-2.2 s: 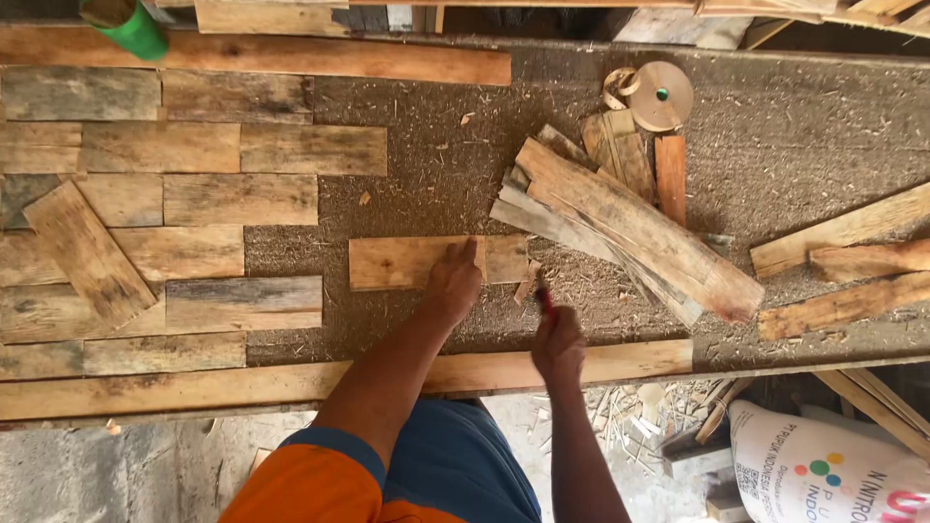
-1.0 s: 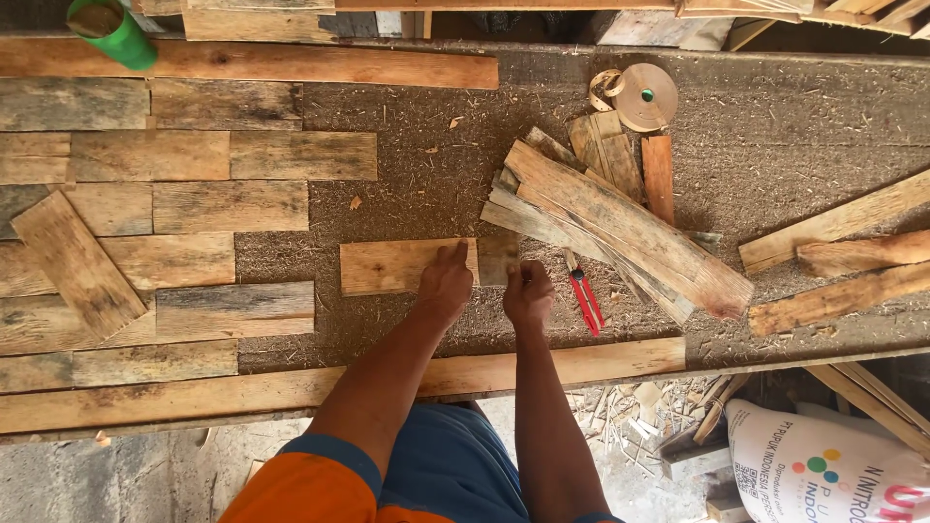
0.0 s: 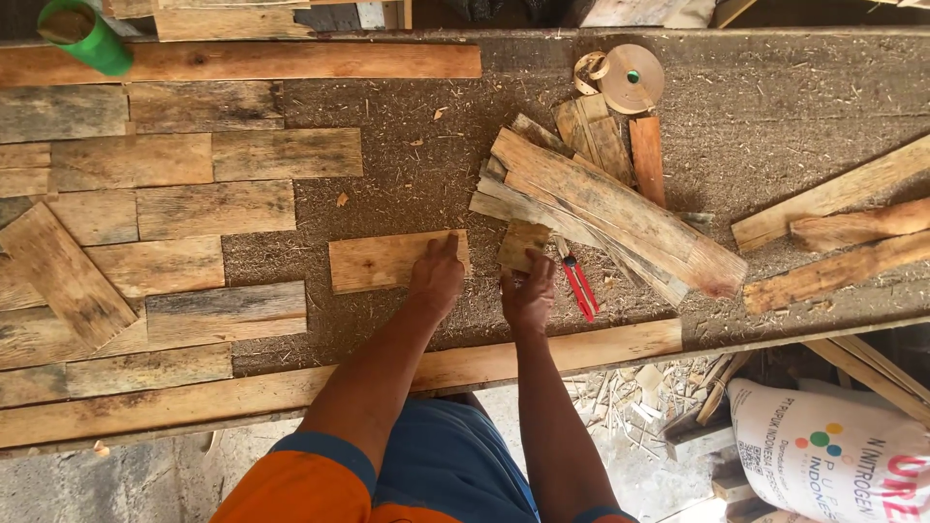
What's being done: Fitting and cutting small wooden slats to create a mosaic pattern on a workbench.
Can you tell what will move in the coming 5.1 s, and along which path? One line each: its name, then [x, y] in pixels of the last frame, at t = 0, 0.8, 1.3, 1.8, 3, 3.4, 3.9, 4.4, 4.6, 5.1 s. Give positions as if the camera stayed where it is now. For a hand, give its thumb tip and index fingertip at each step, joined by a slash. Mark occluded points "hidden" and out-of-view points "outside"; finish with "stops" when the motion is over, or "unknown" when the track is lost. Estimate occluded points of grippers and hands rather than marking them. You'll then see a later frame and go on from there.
red utility knife: [578, 283] [578, 283] [578, 283] [578, 283] [507, 264] [475, 260] [477, 288] [526, 285] [536, 274] [544, 293]
small square wood offcut: [523, 245] [518, 249] [669, 390] [596, 434] hidden hidden hidden hidden hidden hidden
left hand: [448, 276]/[448, 263] [447, 275]/[447, 262] [449, 275]/[449, 249] [444, 277]/[448, 240] [442, 275]/[449, 244] [451, 281]/[450, 284] [447, 278]/[450, 274] [453, 268]/[453, 265] [444, 251]/[441, 239] [438, 251]/[435, 224]
right hand: [504, 271]/[529, 252] [519, 269]/[519, 260] [665, 414]/[661, 411] [600, 444]/[592, 442] [516, 282]/[518, 261] [484, 289]/[485, 248] [489, 326]/[484, 274] [532, 303]/[538, 299] [540, 287]/[549, 284] [499, 294]/[495, 274]

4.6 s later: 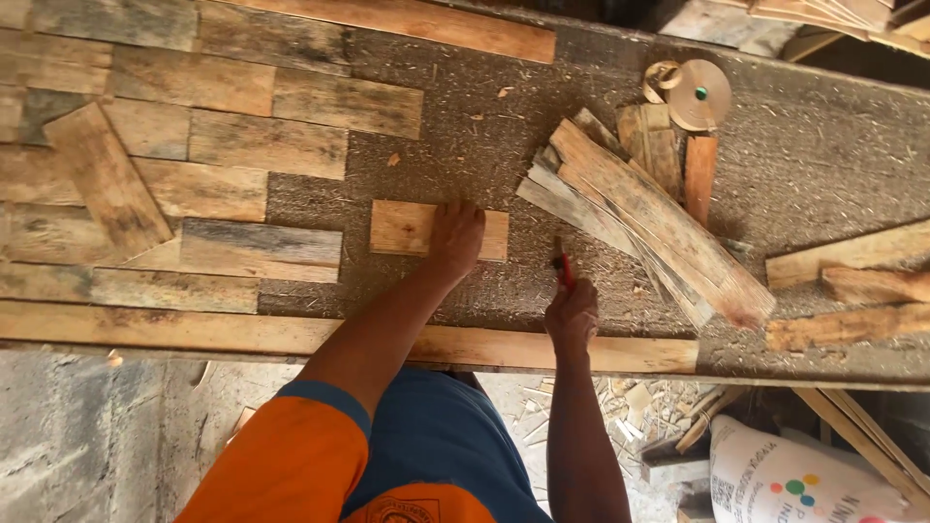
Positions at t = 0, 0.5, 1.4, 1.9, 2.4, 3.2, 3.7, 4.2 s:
red utility knife: [564, 270] [576, 290] stops
light rectangular wooden slat: [439, 231] [438, 233] [439, 248] [477, 249] [472, 228] [457, 226] stops
left hand: [474, 230]/[472, 218] [468, 230]/[469, 202] [449, 238]/[459, 219] [469, 230]/[468, 221] [469, 252]/[472, 242] [446, 231]/[443, 221] [444, 230]/[438, 225] [441, 231]/[426, 225]
right hand: [562, 285]/[570, 283] [521, 284]/[521, 263] [484, 291]/[486, 261] [475, 251]/[488, 249] [472, 245]/[490, 254] [464, 268]/[487, 237] [449, 284]/[478, 247] [449, 285]/[481, 246]

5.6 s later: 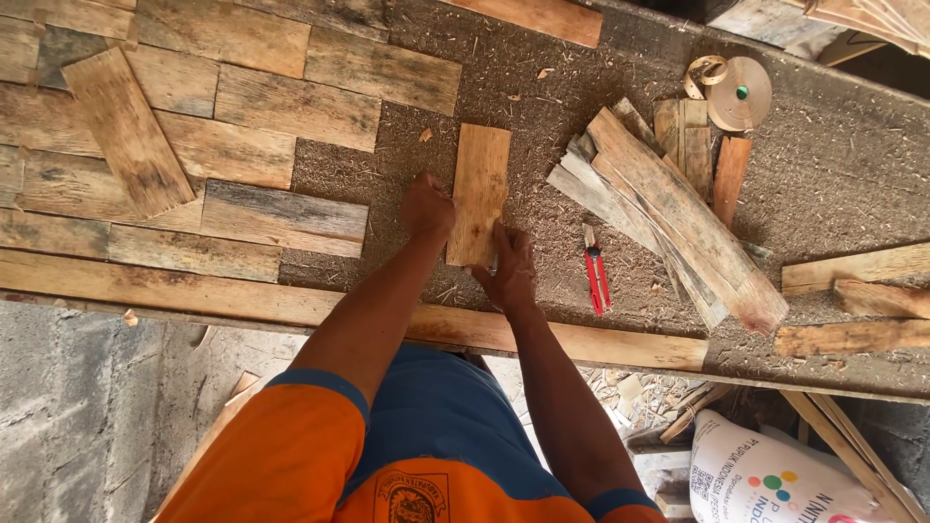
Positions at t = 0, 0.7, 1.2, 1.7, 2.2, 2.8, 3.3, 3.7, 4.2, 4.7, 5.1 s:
red utility knife: [596, 273] [596, 273] [596, 273] [592, 256] [577, 244] [506, 164] [503, 164] [503, 168] [503, 170] [501, 184] [500, 187]
left hand: [461, 197]/[439, 192] [446, 204]/[442, 180] [472, 204]/[476, 183] [477, 234]/[476, 200] [480, 245]/[489, 176] [476, 251]/[490, 178] [481, 246]/[490, 176] [480, 252]/[489, 179] [481, 245]/[490, 175] [475, 237]/[488, 176] [473, 231]/[489, 178]
right hand: [464, 273]/[500, 220] [468, 271]/[500, 221] [467, 271]/[500, 221] [574, 267]/[595, 246] [583, 251]/[580, 263] [497, 183]/[518, 155] [495, 202]/[518, 152] [495, 201]/[515, 154] [500, 198]/[508, 166] [497, 217]/[507, 178] [505, 213]/[505, 182]

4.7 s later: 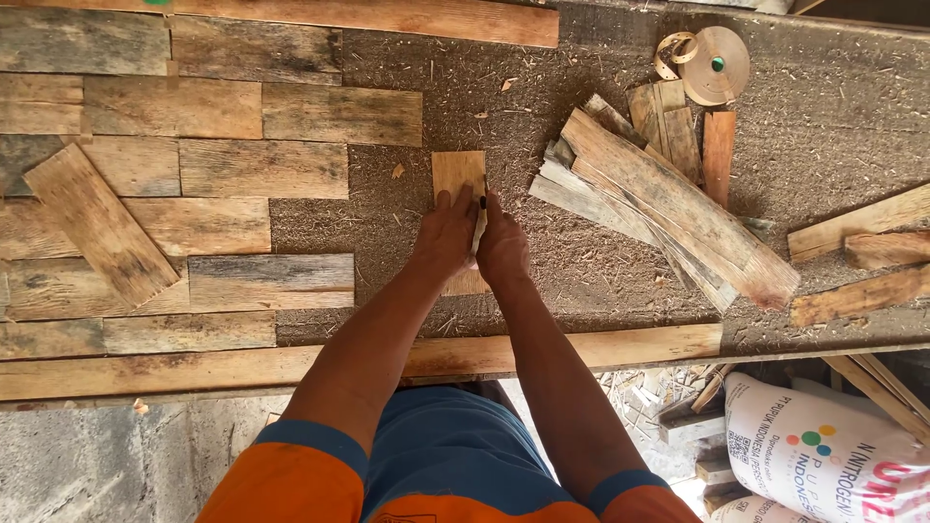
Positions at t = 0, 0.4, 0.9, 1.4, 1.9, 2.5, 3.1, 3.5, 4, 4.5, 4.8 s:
red utility knife: [484, 203] [484, 207] [486, 218] [489, 224] [488, 232] [492, 248] [492, 263] [493, 270] [492, 284] [495, 293] [512, 274]
right hand: [486, 236]/[490, 196] [493, 232]/[488, 200] [498, 242]/[492, 208] [501, 245]/[491, 215] [500, 251]/[491, 224] [504, 273]/[493, 240] [500, 291]/[499, 251] [504, 294]/[495, 258] [499, 309]/[497, 272] [499, 320]/[502, 282] [512, 287]/[511, 261]

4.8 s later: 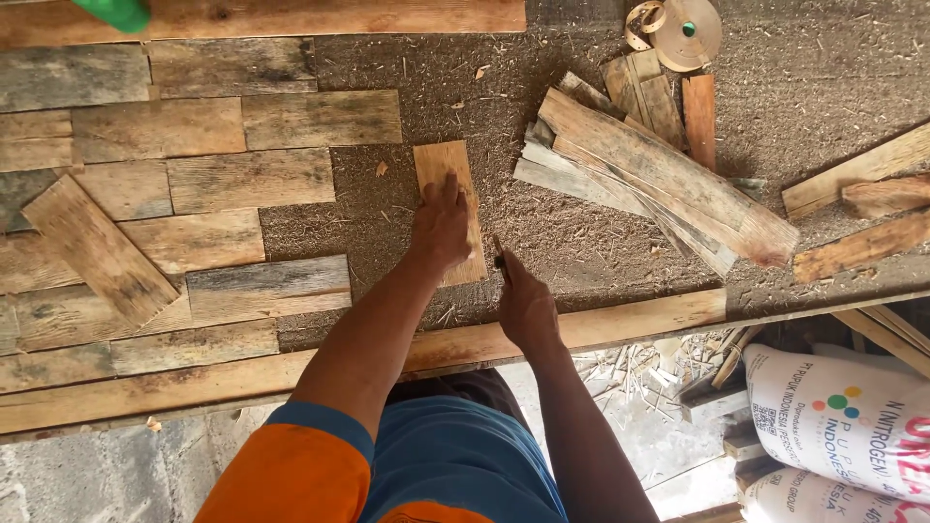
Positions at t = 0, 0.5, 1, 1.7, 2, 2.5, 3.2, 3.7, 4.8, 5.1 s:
red utility knife: [501, 263] [471, 165] [468, 163] [472, 189] [476, 215] [489, 243] [482, 261] [486, 273] [486, 278] [486, 281]
right hand: [505, 278]/[502, 251] [484, 186]/[480, 155] [471, 185]/[474, 157] [483, 214]/[473, 183] [492, 233]/[483, 203] [497, 255]/[492, 232] [493, 288]/[492, 253] [498, 296]/[493, 261] [495, 306]/[495, 269] [494, 309]/[496, 271]

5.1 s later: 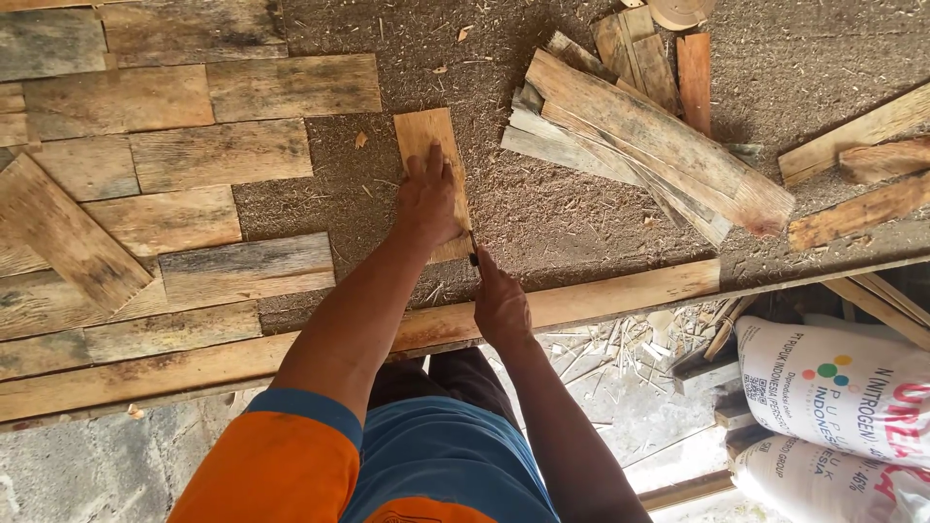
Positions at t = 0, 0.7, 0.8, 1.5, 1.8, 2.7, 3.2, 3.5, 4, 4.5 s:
red utility knife: [474, 259] [476, 269] [476, 269] [478, 278] [477, 280] [464, 187] [462, 190] [464, 194] [464, 202] [468, 218]
left hand: [458, 241]/[441, 159] [455, 241]/[440, 158] [455, 241]/[440, 158] [451, 239]/[439, 159] [451, 238]/[438, 159] [455, 236]/[440, 164] [454, 237]/[440, 165] [453, 238]/[439, 164] [450, 238]/[441, 168] [455, 237]/[445, 177]
right hand: [483, 287]/[484, 248] [486, 298]/[486, 261] [486, 299]/[486, 260] [490, 308]/[486, 267] [490, 312]/[484, 268] [477, 212]/[468, 182] [476, 216]/[466, 185] [476, 213]/[464, 191] [479, 224]/[466, 198] [484, 236]/[472, 204]

